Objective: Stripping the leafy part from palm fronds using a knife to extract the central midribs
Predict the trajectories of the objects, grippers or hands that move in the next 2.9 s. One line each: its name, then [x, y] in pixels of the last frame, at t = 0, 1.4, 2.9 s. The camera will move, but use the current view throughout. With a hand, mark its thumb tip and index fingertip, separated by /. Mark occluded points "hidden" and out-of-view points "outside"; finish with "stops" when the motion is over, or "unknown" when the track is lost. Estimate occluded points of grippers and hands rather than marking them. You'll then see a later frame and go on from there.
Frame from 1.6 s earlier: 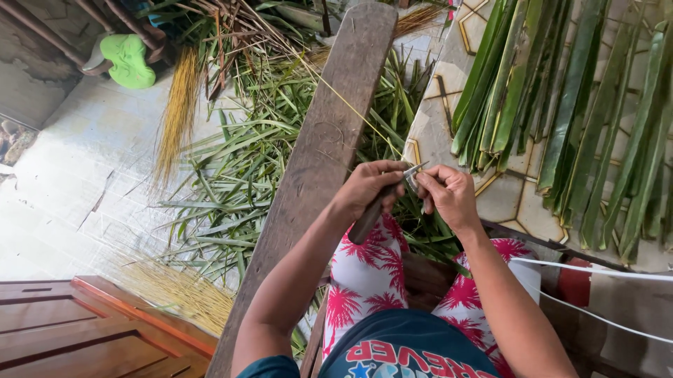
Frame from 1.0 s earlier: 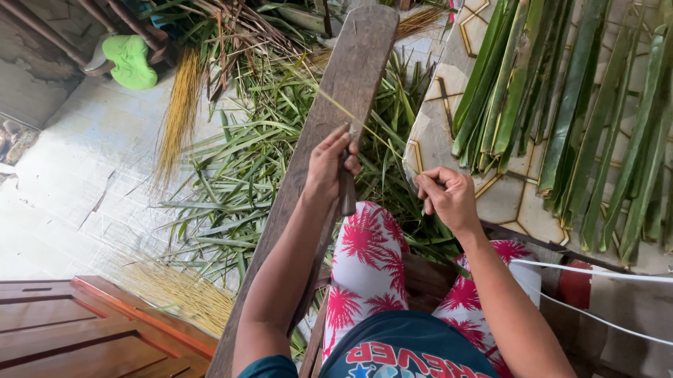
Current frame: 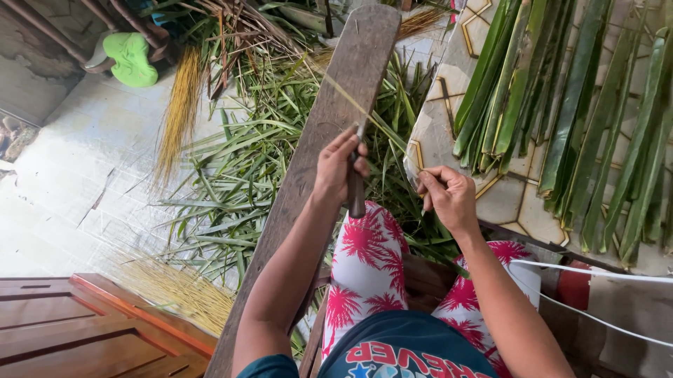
wooden-handled knife: [355, 170] [378, 192] [387, 180]
left hand: [355, 139]/[356, 127] [390, 165]/[396, 155] [404, 163]/[403, 163]

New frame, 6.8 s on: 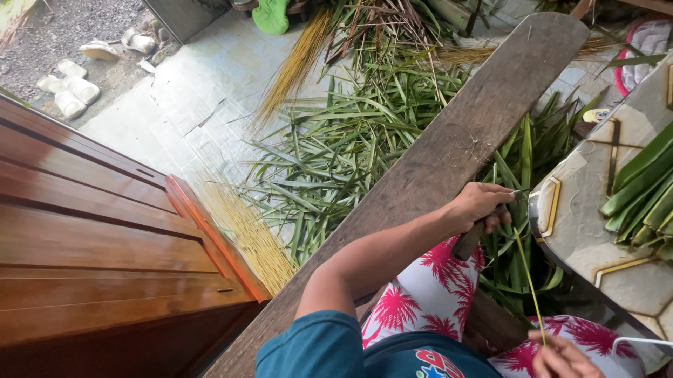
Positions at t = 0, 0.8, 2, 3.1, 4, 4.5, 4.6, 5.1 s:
wooden-handled knife: [487, 218] [495, 221] [498, 182] [500, 213] [483, 192] [490, 215] [491, 212] [491, 209]
thin yellow palm midrib: hidden [517, 235] [564, 212] [559, 299] [541, 259] [550, 309] [548, 310] [544, 320]
left hand: [513, 196]/[517, 196] [502, 171]/[507, 178] [505, 158]/[511, 165] [525, 200]/[539, 192] [507, 169]/[518, 156] [520, 203]/[535, 195] [520, 200]/[534, 194] [519, 200]/[528, 195]

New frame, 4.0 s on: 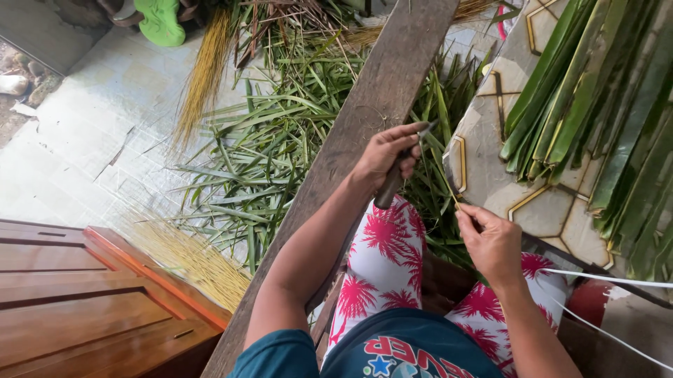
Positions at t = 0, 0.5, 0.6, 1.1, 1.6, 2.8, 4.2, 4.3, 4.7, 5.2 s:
wooden-handled knife: [403, 165] [413, 185] [412, 182] [412, 179] [410, 180] [414, 187] [401, 174] [407, 184] [402, 179] [412, 192]
thin yellow palm midrib: [463, 213] [479, 255] [478, 257] [477, 267] [481, 283] [484, 272] [490, 284] stops
left hand: [416, 138]/[423, 124] [434, 167]/[445, 156] [434, 165]/[444, 156] [433, 164]/[440, 158] [430, 160]/[435, 152] [435, 173]/[443, 166] [420, 153]/[432, 144] [430, 170]/[442, 160] [421, 159]/[430, 152] [435, 176]/[445, 169]
right hand: [459, 215]/[455, 207] [453, 183]/[451, 176] [451, 184]/[450, 177] [453, 198]/[451, 192] [458, 212]/[454, 206] [460, 196]/[454, 186] [463, 207]/[456, 205] [468, 199]/[460, 197] [458, 203]/[452, 202] [464, 199]/[459, 196]

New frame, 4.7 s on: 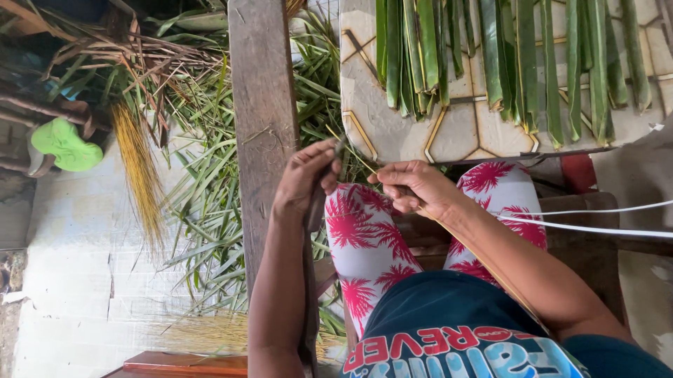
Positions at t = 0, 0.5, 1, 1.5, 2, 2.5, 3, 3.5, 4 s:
wooden-handled knife: [324, 182] [338, 189] [316, 176] [339, 191] [312, 170] [330, 188] [332, 189] [315, 170] [334, 181]
thin yellow palm midrib: [447, 229] [444, 232] [442, 233] [447, 236] [450, 237] [439, 230] [446, 235] [419, 205] [378, 171]
left hand: [328, 155]/[332, 143] [347, 164]/[353, 150] [314, 147]/[318, 138] [353, 166]/[357, 156] [310, 143]/[314, 132] [340, 160]/[345, 150] [342, 160]/[347, 146] [312, 144]/[316, 134] [342, 162]/[343, 143]
right hand: [380, 175]/[374, 178] [380, 171]/[375, 170] [384, 188]/[379, 186] [382, 176]/[377, 173] [389, 180]/[384, 179] [379, 179]/[374, 181] [384, 176]/[380, 173] [387, 189]/[381, 185] [381, 183]/[374, 181]

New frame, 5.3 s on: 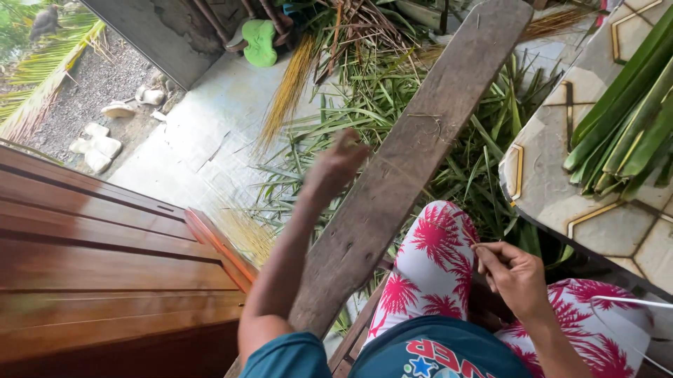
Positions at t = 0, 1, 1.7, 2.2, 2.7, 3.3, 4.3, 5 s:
wooden-handled knife: [345, 168] [231, 273] [339, 170] [487, 178] [480, 172] [477, 170] stops
left hand: [375, 146]/[365, 142] [238, 253]/[230, 263] [353, 136]/[359, 140] [505, 157]/[518, 164] [499, 149]/[511, 156] [495, 148]/[502, 154] stops
right hand: [481, 252]/[472, 250] [485, 273]/[479, 273] [496, 292]/[491, 291] outside/[584, 373] outside outside outside outside

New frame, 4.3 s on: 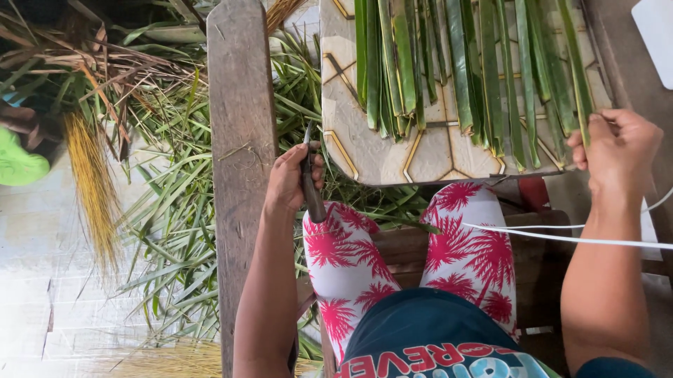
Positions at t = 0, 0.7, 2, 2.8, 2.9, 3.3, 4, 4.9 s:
narrow green palm leaflet: [576, 65] [565, 55] [570, 59] stops
long green palm leaflet: [526, 79] [526, 79] [528, 119] [562, 62] [571, 62] [543, 64] stops
broad glossy palm leaflet: [459, 61] [459, 61] [459, 61] [459, 61] [459, 61] [459, 61] [466, 42] [294, 126]
right hand: [592, 117]/[584, 118] [577, 107]/[568, 104] [528, 202]/[564, 218] [580, 127]/[572, 139] [578, 126]/[570, 137] [535, 112]/[541, 106] [485, 99]/[487, 92] [445, 154]/[439, 149]

